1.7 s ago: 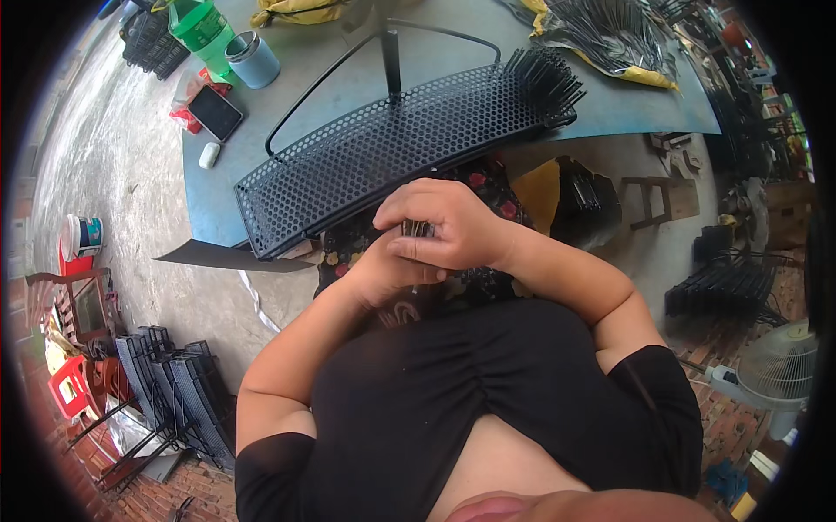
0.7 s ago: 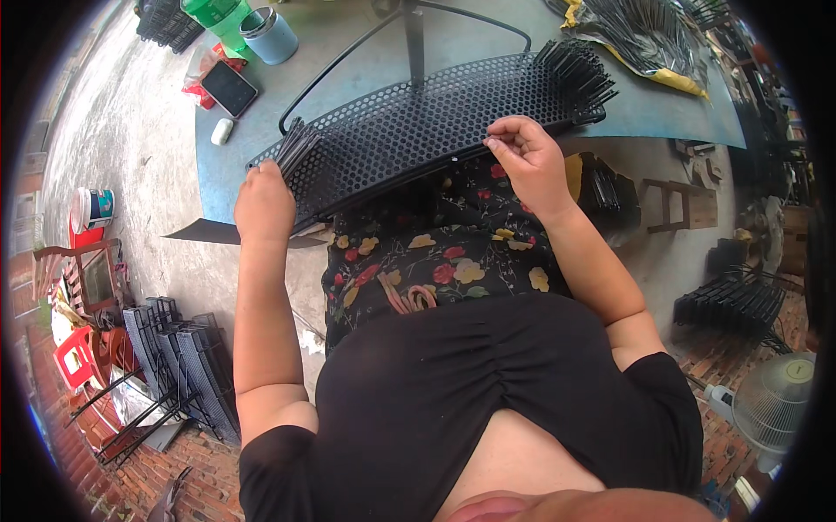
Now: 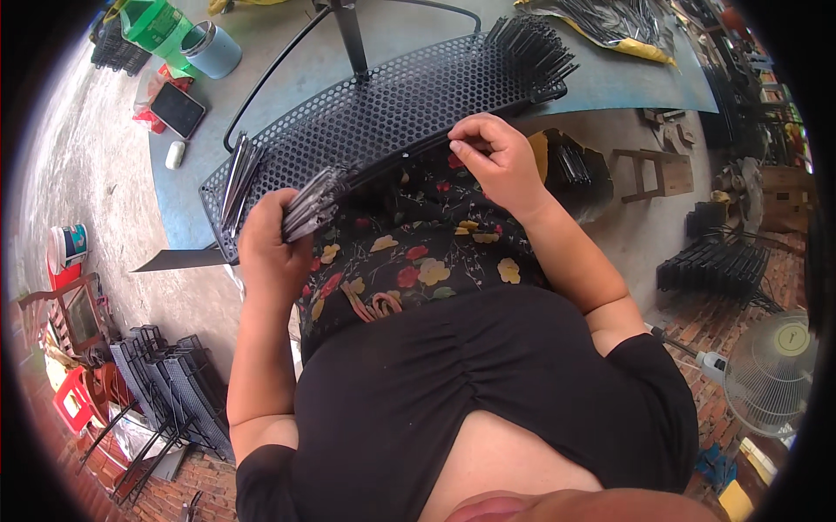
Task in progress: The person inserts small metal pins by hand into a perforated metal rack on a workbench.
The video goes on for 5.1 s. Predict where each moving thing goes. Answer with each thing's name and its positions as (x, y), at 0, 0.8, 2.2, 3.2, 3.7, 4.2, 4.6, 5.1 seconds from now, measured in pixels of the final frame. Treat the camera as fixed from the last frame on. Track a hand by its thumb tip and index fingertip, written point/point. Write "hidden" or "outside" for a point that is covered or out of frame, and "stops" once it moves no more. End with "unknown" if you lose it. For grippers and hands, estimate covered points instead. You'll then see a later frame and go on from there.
bunch of metal pins: (311, 205) (369, 187) (346, 183) (359, 163) (348, 173) (358, 176) (362, 185) (354, 182)
left hand: (302, 218)/(299, 199) (394, 221)/(400, 214) (366, 201)/(373, 191) (391, 189)/(393, 180) (386, 197)/(393, 182) (376, 203)/(390, 192) (382, 215)/(391, 203) (390, 216)/(393, 200)
right hand: (458, 145)/(459, 139) (399, 154)/(393, 148) (491, 15)/(494, 5) (402, 136)/(397, 123) (400, 155)/(393, 141) (392, 177)/(389, 176) (381, 179)/(374, 176) (391, 166)/(382, 141)

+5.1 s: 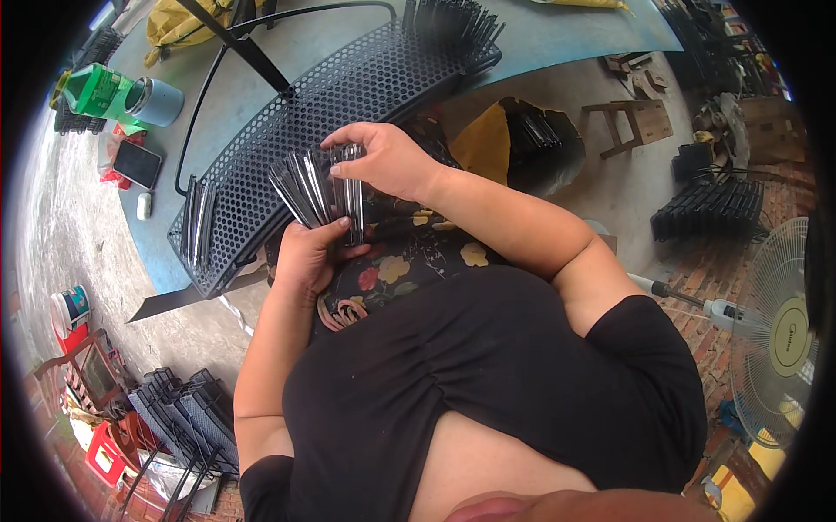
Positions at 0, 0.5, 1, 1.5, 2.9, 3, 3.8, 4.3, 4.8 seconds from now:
small handful of metal pins: (350, 193) (349, 190) (350, 191) (351, 173) (477, 24) (476, 23) (470, 23) (459, 21) hidden
left hand: (346, 219)/(348, 203) (342, 217)/(342, 208) (343, 217)/(340, 211) (330, 207)/(328, 203) (331, 204)/(342, 193) (331, 204)/(342, 193) (329, 209)/(339, 196) stops
right hand: (336, 170)/(324, 148) (343, 163)/(326, 149) (338, 162)/(323, 156) (344, 152)/(332, 142) (495, 15)/(499, 7) (495, 14)/(500, 7) (487, 17)/(490, 7) (467, 13)/(467, 5) outside

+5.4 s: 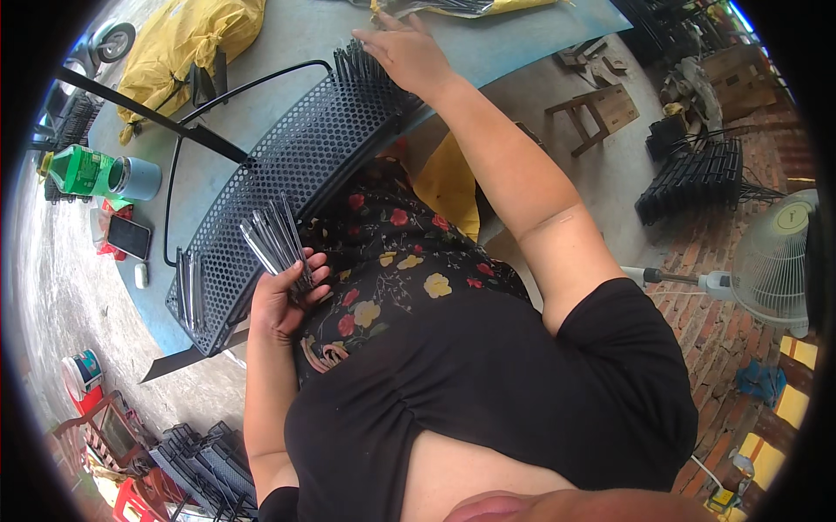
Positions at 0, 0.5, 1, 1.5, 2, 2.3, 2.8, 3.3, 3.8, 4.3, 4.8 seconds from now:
few metal pins: hidden hidden hidden hidden hidden hidden (321, 230) (318, 233) (330, 199) (437, 71) hidden
left hand: (298, 261)/(306, 250) (298, 261)/(308, 250) (302, 252)/(309, 245) (318, 252)/(324, 240) (303, 248)/(315, 242) (301, 250)/(314, 241) (326, 255)/(328, 244) (325, 260)/(324, 248) (311, 252)/(310, 244) (292, 253)/(301, 241) (292, 253)/(299, 243)
right hand: (368, 45)/(360, 32) (368, 50)/(363, 29) (359, 50)/(358, 43) (300, 212)/(296, 205) (309, 162)/(306, 153) (327, 233)/(308, 230) (315, 204)/(305, 188) (315, 208)/(306, 196) (342, 159)/(335, 149) (456, 64)/(458, 53) (415, 51)/(408, 40)

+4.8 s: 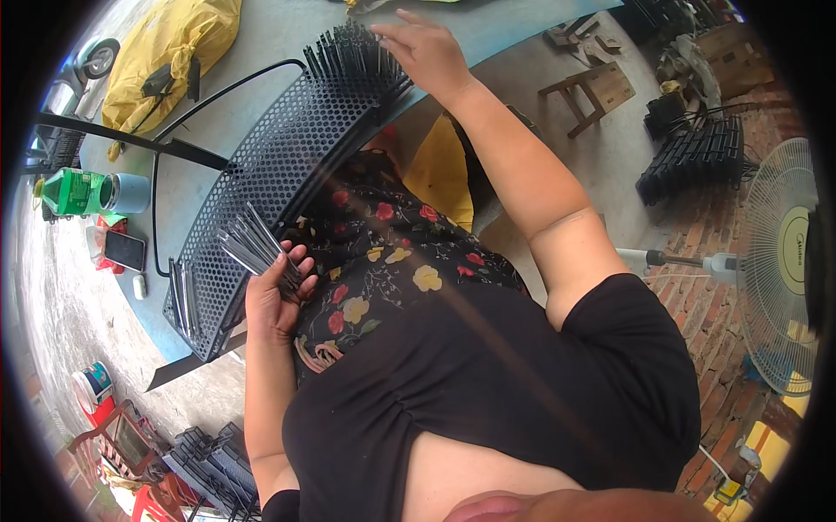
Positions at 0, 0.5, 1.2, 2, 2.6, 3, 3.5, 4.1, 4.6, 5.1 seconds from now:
bunch of metal pins: (261, 247) (267, 238) (262, 242) (276, 238) (285, 238) (263, 246) stops
few metal pins: hidden hidden hidden hidden hidden (296, 196) (328, 62) hidden hidden hidden
left hand: (280, 254)/(288, 244) (298, 252)/(303, 244) (294, 255)/(304, 245) (305, 255)/(312, 245) (316, 261)/(322, 248) (301, 259)/(305, 246) (283, 253)/(295, 238) stops
right hand: (387, 40)/(379, 29) (310, 150)/(307, 146) (277, 167)/(275, 163) (286, 209)/(289, 201) (284, 217)/(273, 201) (291, 152)/(284, 147) (338, 41)/(343, 30) (312, 59)/(307, 52) (333, 70)/(321, 67) (304, 52)/(299, 42)

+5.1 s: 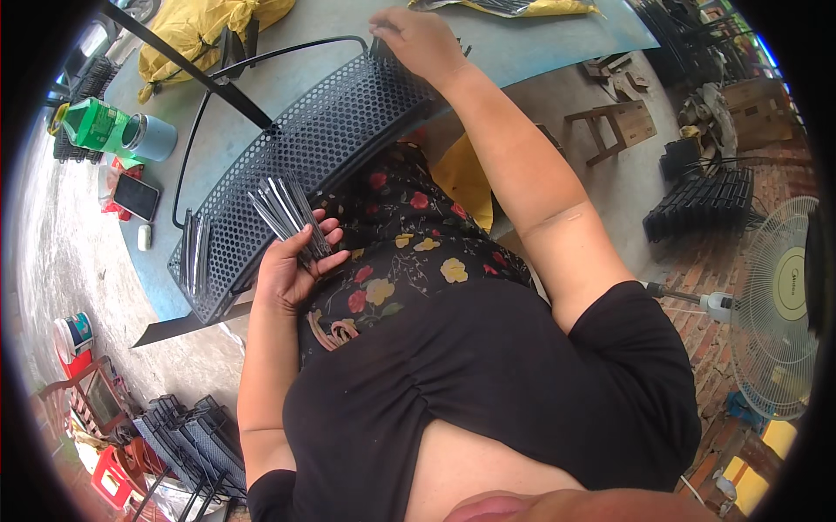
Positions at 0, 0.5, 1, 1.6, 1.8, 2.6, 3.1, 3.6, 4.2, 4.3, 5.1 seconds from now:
bunch of metal pins: (289, 214) (287, 213) (296, 209) (290, 207) (293, 202) (287, 209) (292, 200) (324, 209) (311, 206) stops
few metal pins: hidden hidden hidden (331, 139) (325, 189) hidden hidden hidden hidden hidden hidden
left hand: (308, 226)/(321, 213) (307, 225)/(318, 215) (322, 227)/(330, 217) (323, 224)/(332, 213) (311, 215)/(327, 207) (311, 218)/(324, 209) (317, 219)/(328, 213) (344, 233)/(351, 227) (330, 228)/(339, 224) stops
right hand: (376, 31)/(373, 21) (366, 27)/(370, 18) (330, 120)/(332, 113) (341, 89)/(339, 93) (320, 144)/(319, 143) (409, 16)/(409, 7) (354, 90)/(356, 70) (317, 181)/(309, 175) (451, 35)/(459, 24) (446, 34)/(453, 22) (405, 28)/(401, 15)

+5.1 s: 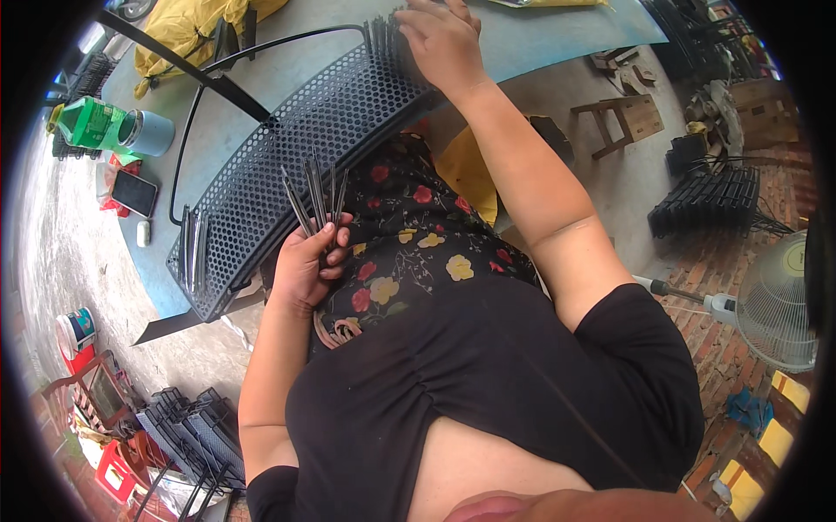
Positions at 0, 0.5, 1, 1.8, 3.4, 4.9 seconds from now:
bunch of metal pins: (316, 200) (336, 213) (304, 195) (316, 186) (366, 235) (315, 201)
left hand: (331, 224)/(345, 218) (347, 238)/(362, 230) (321, 217)/(332, 209) (336, 214)/(347, 207) (379, 252)/(387, 241) (320, 217)/(339, 203)
right hand: (407, 16)/(402, 2) (312, 187)/(298, 177) (432, 16)/(434, 4) (347, 139)/(338, 119) (323, 197)/(311, 189) (325, 198)/(322, 202)

